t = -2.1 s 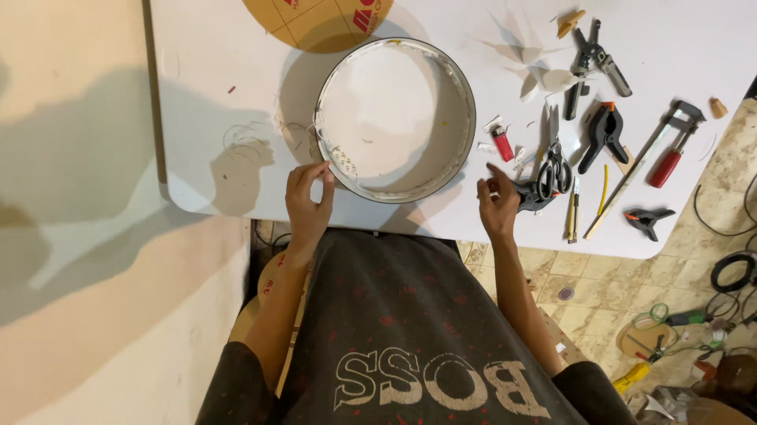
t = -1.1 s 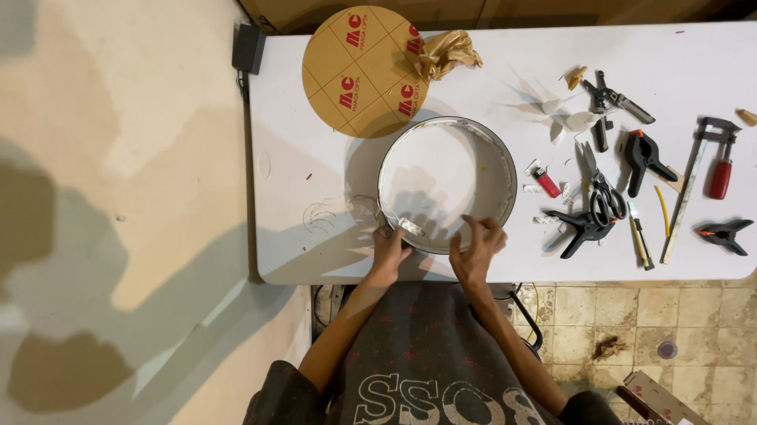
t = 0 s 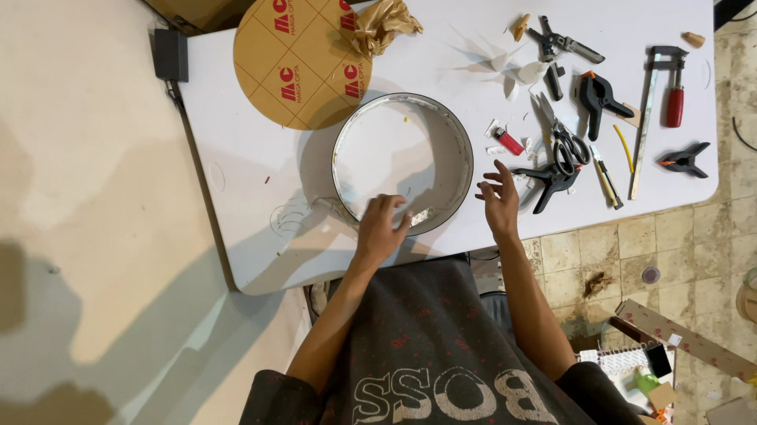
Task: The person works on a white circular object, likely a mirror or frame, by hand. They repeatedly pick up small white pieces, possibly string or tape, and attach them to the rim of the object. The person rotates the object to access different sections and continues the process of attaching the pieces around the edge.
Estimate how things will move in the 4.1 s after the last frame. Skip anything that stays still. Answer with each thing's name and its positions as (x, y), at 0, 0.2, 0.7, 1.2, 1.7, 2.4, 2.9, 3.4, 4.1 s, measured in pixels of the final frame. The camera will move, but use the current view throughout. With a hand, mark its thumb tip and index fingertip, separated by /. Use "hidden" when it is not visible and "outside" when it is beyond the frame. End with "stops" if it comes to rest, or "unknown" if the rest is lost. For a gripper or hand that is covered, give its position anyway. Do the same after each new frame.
small white adhesive strip: (419, 217) (426, 215) (431, 210) (433, 210) (418, 221) (419, 208) (417, 216) stops
left hand: (410, 216)/(404, 203) (433, 213)/(425, 205) (430, 218)/(429, 210) (429, 205)/(434, 214) (424, 209)/(426, 215) (416, 209)/(414, 204) (417, 217)/(416, 210) stops
right hand: (485, 185)/(496, 162) (487, 211)/(493, 189) (479, 215)/(478, 199) (443, 216)/(442, 206) (427, 222)/(427, 209) (427, 208)/(424, 201) (419, 222)/(419, 218) stops

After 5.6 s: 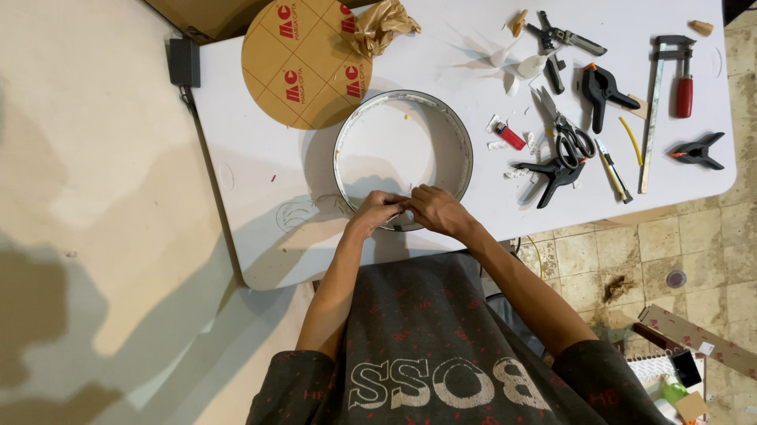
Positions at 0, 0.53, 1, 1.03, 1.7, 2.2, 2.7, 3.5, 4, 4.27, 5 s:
small white adhesive strip: (406, 205) (410, 204) (408, 205) (408, 204) (408, 205) (412, 200) (420, 197) (424, 197) (422, 200) (426, 194) (417, 197)
right hand: (408, 209)/(413, 209) (415, 211)/(414, 203) (413, 206)/(415, 204) (412, 206)/(415, 204) (415, 208)/(411, 200) (412, 195)/(423, 204) (420, 195)/(424, 196) (423, 201)/(425, 200) (431, 201)/(430, 201) (474, 193)/(472, 194) (430, 199)/(421, 188)

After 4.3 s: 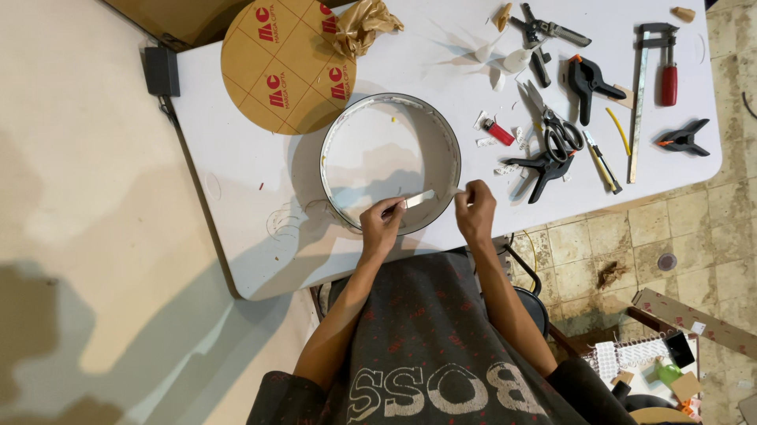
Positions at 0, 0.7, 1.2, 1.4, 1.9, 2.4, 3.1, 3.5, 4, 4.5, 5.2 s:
small white adhesive strip: (418, 198) (408, 202) (414, 202) (416, 208) (417, 206) (415, 206) (423, 215) (429, 212) (427, 209) (432, 209) (435, 204)
left hand: (402, 204)/(403, 198) (395, 206)/(396, 200) (413, 220)/(409, 211) (417, 218)/(408, 213) (418, 212)/(409, 208) (415, 211)/(406, 209) (420, 223)/(417, 219) (426, 220)/(424, 218) (426, 218)/(422, 219) (430, 219)/(423, 220) (438, 213)/(432, 216)
right hand: (466, 194)/(463, 195) (422, 202)/(412, 192) (418, 202)/(415, 203) (435, 194)/(432, 193) (432, 201)/(430, 200) (434, 206)/(431, 204) (446, 214)/(439, 209) (441, 209)/(440, 204) (436, 207)/(437, 202) (442, 206)/(443, 204) (444, 205)/(444, 193)

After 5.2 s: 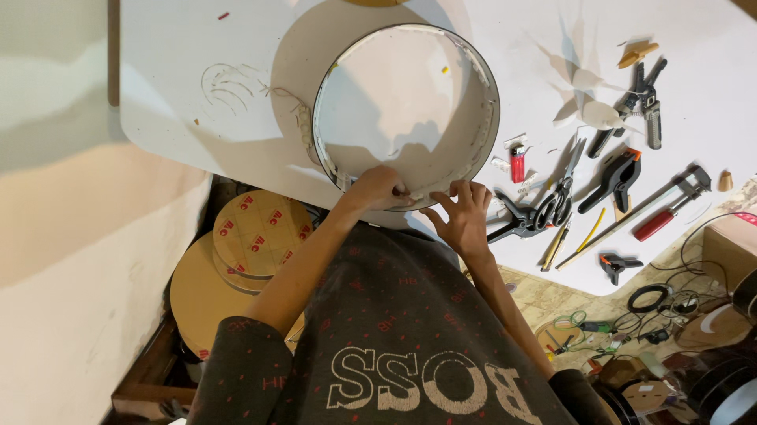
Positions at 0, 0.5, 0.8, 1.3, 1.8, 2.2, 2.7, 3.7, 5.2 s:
small white adhesive strip: (416, 196) (419, 195) (419, 194) (422, 195) (424, 199) (424, 198) (426, 197) (423, 199) (395, 212)
left hand: (411, 206)/(403, 199) (410, 204)/(407, 192) (413, 205)/(407, 194) (413, 205)/(407, 197) (415, 207)/(411, 199) (415, 203)/(411, 197) (418, 205)/(411, 201) (417, 202)/(418, 198) (382, 216)/(380, 184)
right hand: (424, 208)/(433, 197) (424, 206)/(433, 198) (429, 205)/(434, 199) (430, 208)/(432, 203) (436, 209)/(435, 201) (435, 207)/(444, 192) (433, 207)/(443, 194) (435, 206)/(443, 194) (417, 203)/(413, 202)

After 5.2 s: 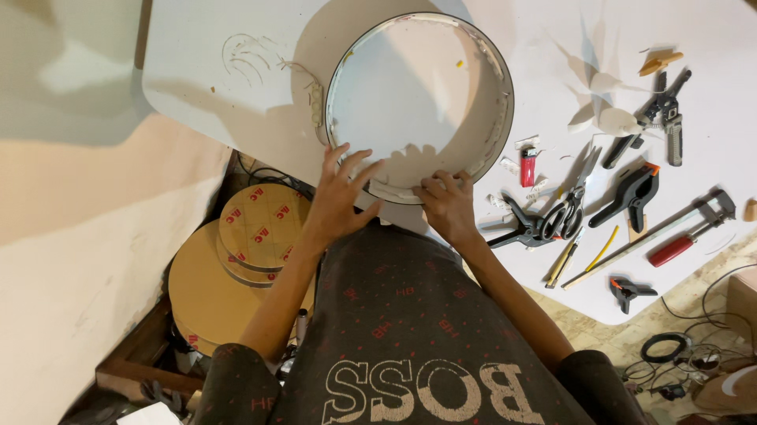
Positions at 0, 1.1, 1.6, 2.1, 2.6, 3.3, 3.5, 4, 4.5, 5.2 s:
round white frame with dark rim: (419, 109) (419, 109) (417, 114) (416, 128) (420, 122) (405, 123) (381, 129) (380, 129) (391, 120) (413, 105)
small white adhesive strip: (402, 192) (402, 192) (402, 192) hidden hidden hidden hidden (366, 207) (358, 197) (363, 180)
left hand: (382, 197)/(383, 161) (345, 167)/(327, 144) (335, 92)/(335, 77) (358, 217)/(358, 211) (344, 132)/(328, 94) (361, 116)/(361, 94) (399, 202)/(404, 182) (330, 214)/(327, 212) (326, 190)/(334, 184) (350, 180)/(343, 167)
right hand: (421, 192)/(416, 191) (500, 218)/(517, 195) (426, 204)/(470, 185) (512, 107)/(536, 83) (506, 156)/(517, 133) (422, 216)/(461, 204) (383, 221)/(413, 210) (374, 203)/(368, 200) (363, 202)/(365, 198) (367, 178)/(370, 180)

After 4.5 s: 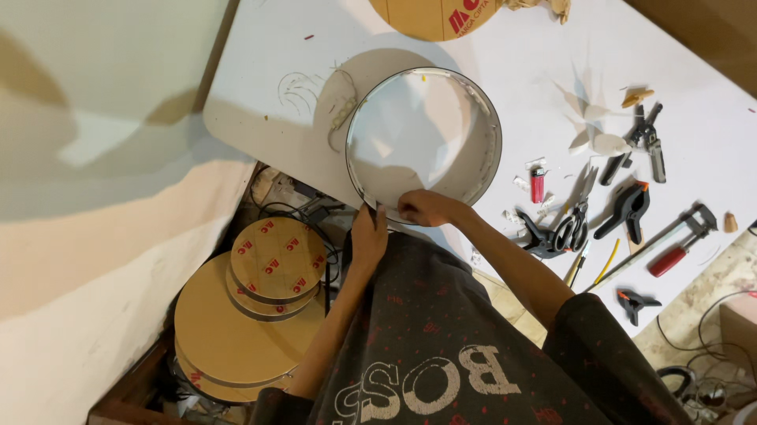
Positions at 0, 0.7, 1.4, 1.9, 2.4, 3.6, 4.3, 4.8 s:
round white frame with dark rim: (423, 146) (440, 136) (447, 139) (446, 141) (454, 135) stops
small white adhesive strip: (395, 214) (400, 198) hidden hidden (438, 205) (434, 197) (449, 207) (454, 204)
left hand: (375, 202)/(380, 199) (386, 199)/(380, 188) (385, 171)/(380, 177) (385, 172)/(382, 177) (394, 186)/(373, 177) (435, 210)/(430, 196) (442, 211)/(424, 210) (445, 210)/(430, 210)
right hand: (401, 216)/(401, 214) (404, 196)/(405, 199) (414, 199)/(421, 210) (413, 204)/(422, 213) (451, 192)/(443, 188) (465, 201)/(456, 201) (461, 216)/(462, 213) (466, 209)/(460, 209)

